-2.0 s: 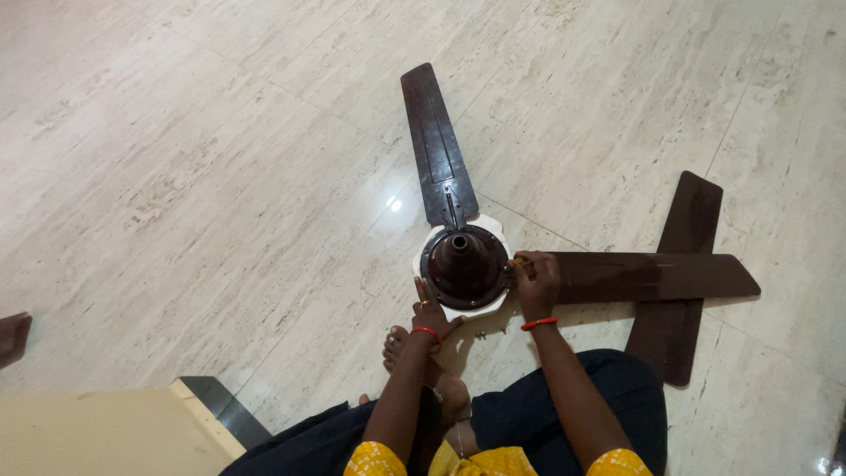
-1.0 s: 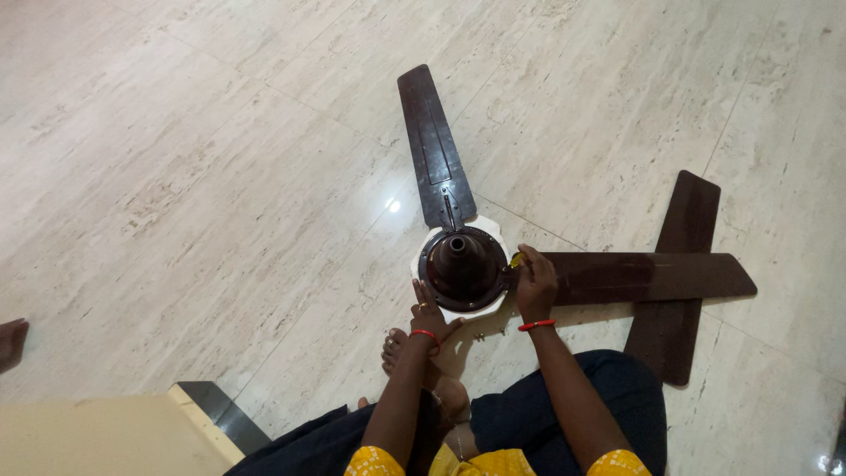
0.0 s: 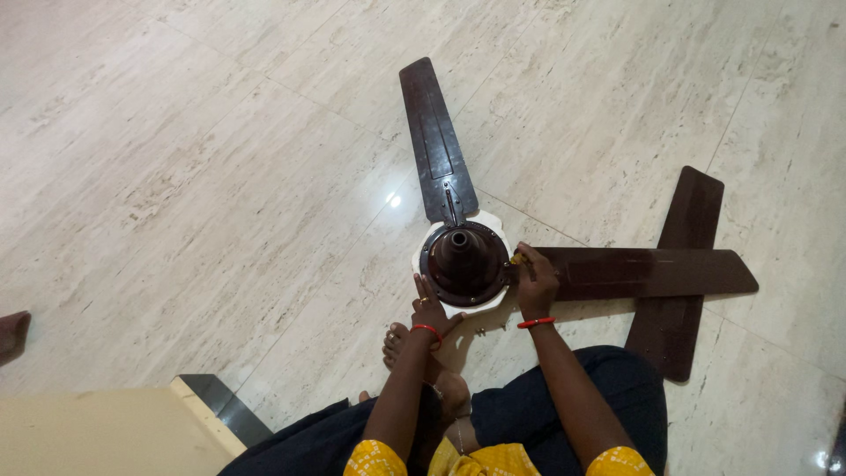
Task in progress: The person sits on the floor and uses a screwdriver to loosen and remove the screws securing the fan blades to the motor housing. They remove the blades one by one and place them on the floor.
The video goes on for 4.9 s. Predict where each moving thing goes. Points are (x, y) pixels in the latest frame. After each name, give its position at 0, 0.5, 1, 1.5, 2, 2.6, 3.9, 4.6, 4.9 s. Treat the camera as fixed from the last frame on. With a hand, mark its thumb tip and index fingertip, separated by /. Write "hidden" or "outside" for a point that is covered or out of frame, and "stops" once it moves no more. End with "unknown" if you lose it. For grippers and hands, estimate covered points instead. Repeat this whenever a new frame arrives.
right hand: (517, 257)/(523, 245) (520, 255)/(528, 244) (521, 252)/(530, 245) (520, 256)/(531, 251) (530, 255)/(534, 240) (534, 256)/(538, 243) (534, 260)/(539, 249) (542, 256)/(546, 244) (533, 258)/(539, 248)

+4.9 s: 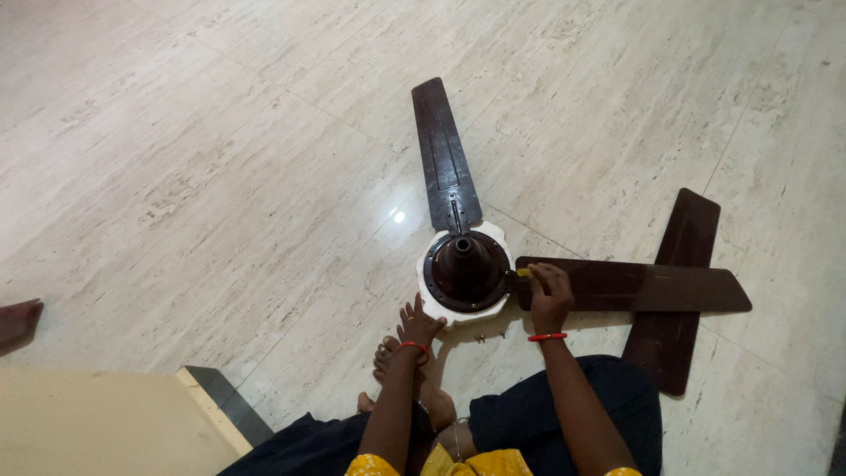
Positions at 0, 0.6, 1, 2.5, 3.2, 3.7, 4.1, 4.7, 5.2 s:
left hand: (451, 319)/(417, 288) (445, 322)/(428, 290) (454, 332)/(425, 295) stops
right hand: (530, 273)/(535, 263) (530, 275)/(532, 264) (524, 277)/(528, 269) (521, 280)/(524, 270) (524, 277)/(525, 266) (524, 276)/(522, 263) (525, 275)/(528, 267) (514, 279)/(518, 269) (525, 274)/(530, 266)

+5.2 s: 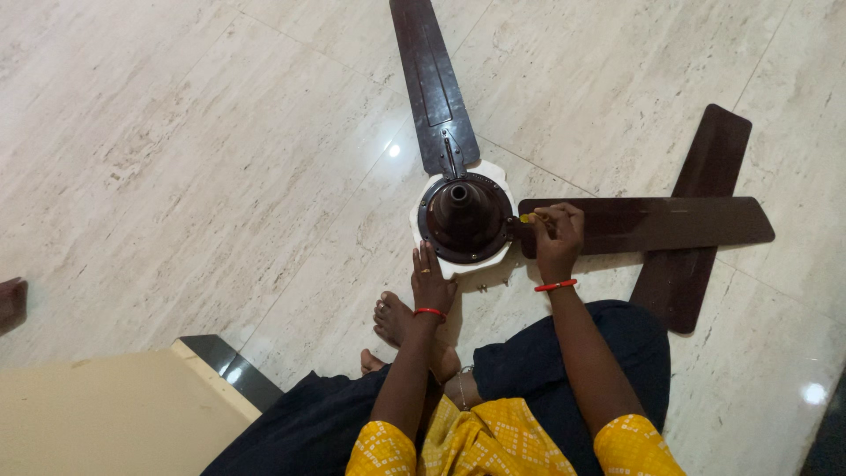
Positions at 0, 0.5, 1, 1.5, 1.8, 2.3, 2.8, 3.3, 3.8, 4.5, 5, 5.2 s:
yellow-handled screwdriver: (526, 218) (542, 223) hidden hidden hidden hidden (609, 262) (551, 284) (536, 279) (651, 316) (755, 350) (742, 350)
brown fan blade: (645, 223) (645, 223) (645, 223) (645, 223) (645, 223) (645, 223) (645, 223) (648, 221) (656, 224) (772, 194) (773, 222) (762, 230)
small metal screw: hidden (510, 223) (512, 222) (514, 223) (488, 259) (482, 277) (469, 290) hidden hidden hidden hidden hidden
left hand: (456, 282)/(427, 245) (457, 281)/(426, 246) (460, 284)/(427, 248) (458, 284)/(429, 247) (469, 269)/(463, 246) (481, 280)/(480, 275) (467, 287)/(466, 288) (468, 286)/(471, 282) (472, 290)/(469, 275) (465, 291)/(464, 277) (463, 298)/(467, 285) (463, 298)/(468, 286)
right hand: (532, 216)/(538, 207) (562, 213)/(560, 204) (509, 224)/(519, 217) (512, 222)/(515, 218) (485, 256)/(490, 257) (485, 276)/(493, 277) (601, 231)/(597, 230) (570, 243)/(574, 246) (552, 233)/(549, 244) (753, 235)/(773, 203) (718, 295)/(731, 272) (695, 299)/(716, 277)

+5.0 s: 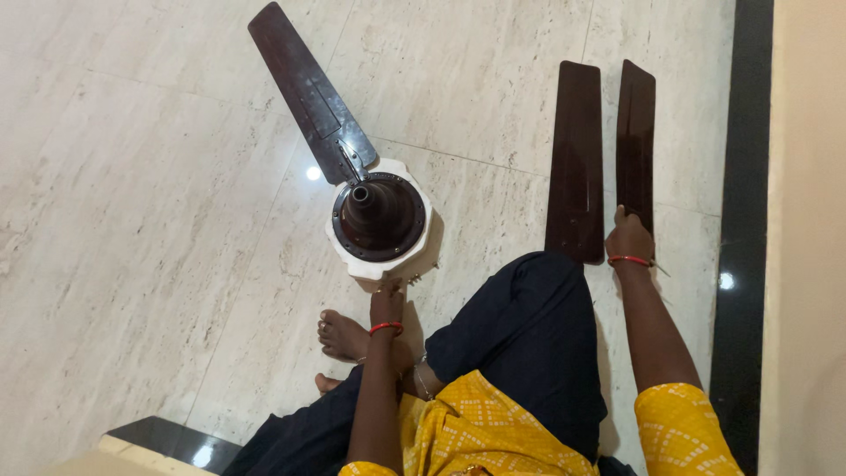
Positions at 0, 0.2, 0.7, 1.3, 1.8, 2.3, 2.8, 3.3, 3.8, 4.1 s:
yellow-handled screwdriver: (653, 264) (644, 267) (634, 267) (617, 253) (473, 218) hidden hidden hidden hidden (450, 240)
brown fan blade: (636, 152) (630, 161) (622, 164) (633, 176) stops
fan motor housing with white base and attached blade: (378, 217) (378, 217) (378, 217) (378, 217) (375, 227) (376, 224) (374, 227) (371, 232) stops
left hand: (398, 293)/(400, 279) (398, 293)/(400, 281) (400, 292)/(402, 279) (385, 281)/(383, 279) (407, 258)/(347, 250) (408, 259)/(350, 249) (385, 264)/(337, 233) (353, 266)/(328, 215) (392, 267)/(331, 251) (407, 288)/(341, 251)
right hand: (614, 226)/(620, 203) (599, 235)/(610, 210) (577, 245)/(596, 211) (551, 226)/(567, 214) (412, 209)/(418, 192) (392, 183)/(392, 160) (407, 195)/(407, 182) (413, 230)/(424, 226) (430, 197)/(438, 200) (432, 185)/(438, 195)

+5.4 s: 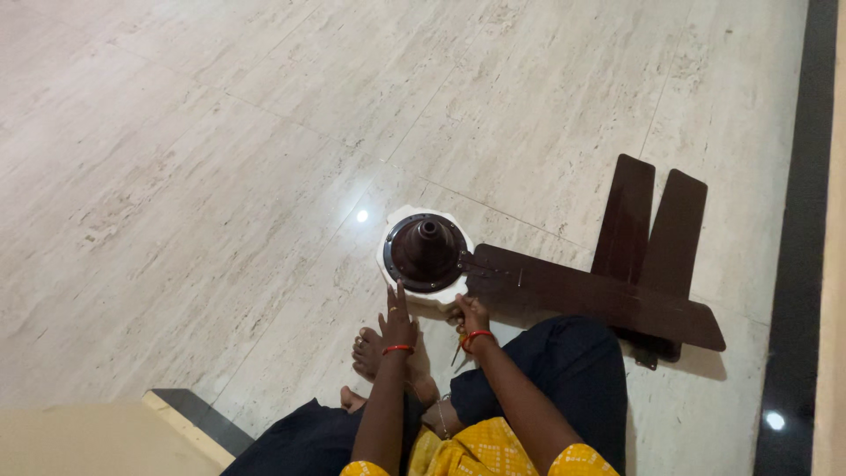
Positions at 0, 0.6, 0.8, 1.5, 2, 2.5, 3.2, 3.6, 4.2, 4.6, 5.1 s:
yellow-handled screwdriver: (461, 340) (477, 313) (487, 309) (477, 291) (472, 291) (464, 280) (453, 282) (453, 283) (465, 284) stops
fan motor housing with white base and attached blade: (424, 253) (416, 280) stops
left hand: (415, 320)/(398, 283) (399, 343)/(361, 322) (403, 347)/(370, 322) (422, 348)/(386, 317) (419, 346)/(385, 317) (418, 345)/(385, 316) (427, 351)/(409, 317) (438, 315)/(426, 286) (457, 288)/(464, 272) (463, 285)/(463, 271) (466, 282)/(467, 265)
right hand: (456, 293)/(456, 300) (471, 300)/(480, 289) (487, 295)/(495, 290) (477, 291)/(484, 282) (470, 295)/(477, 283) (461, 278)/(464, 264) (458, 286)/(450, 271) (452, 287)/(450, 270) (467, 289)/(473, 272) stops

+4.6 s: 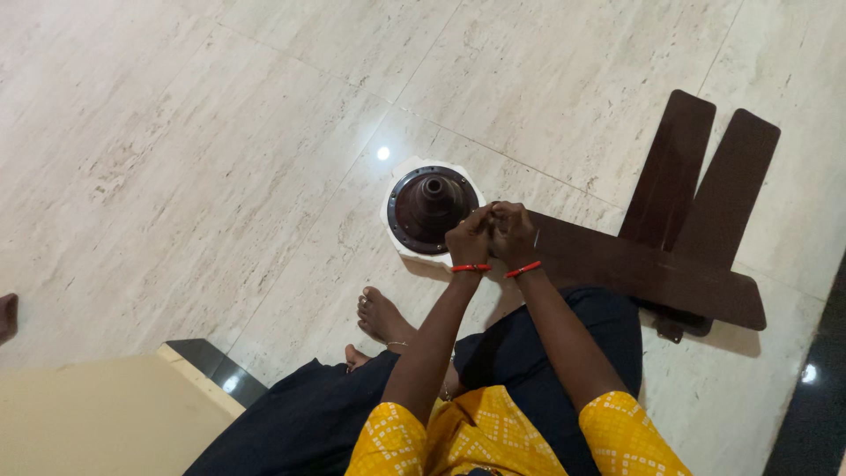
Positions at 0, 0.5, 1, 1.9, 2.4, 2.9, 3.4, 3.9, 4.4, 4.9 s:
left hand: (488, 219)/(489, 203) (492, 216)/(495, 197) (489, 212)/(484, 198) (485, 241)/(463, 211) (454, 278)/(422, 243) (451, 279)/(423, 244) stops
right hand: (489, 219)/(499, 207) (496, 218)/(497, 207) (486, 217)/(487, 205) (493, 233)/(489, 211) (501, 218)/(497, 202) (489, 220)/(497, 207) (505, 210)/(509, 196) (493, 222)/(496, 207) (493, 221)/(494, 205) (509, 209)/(517, 194)

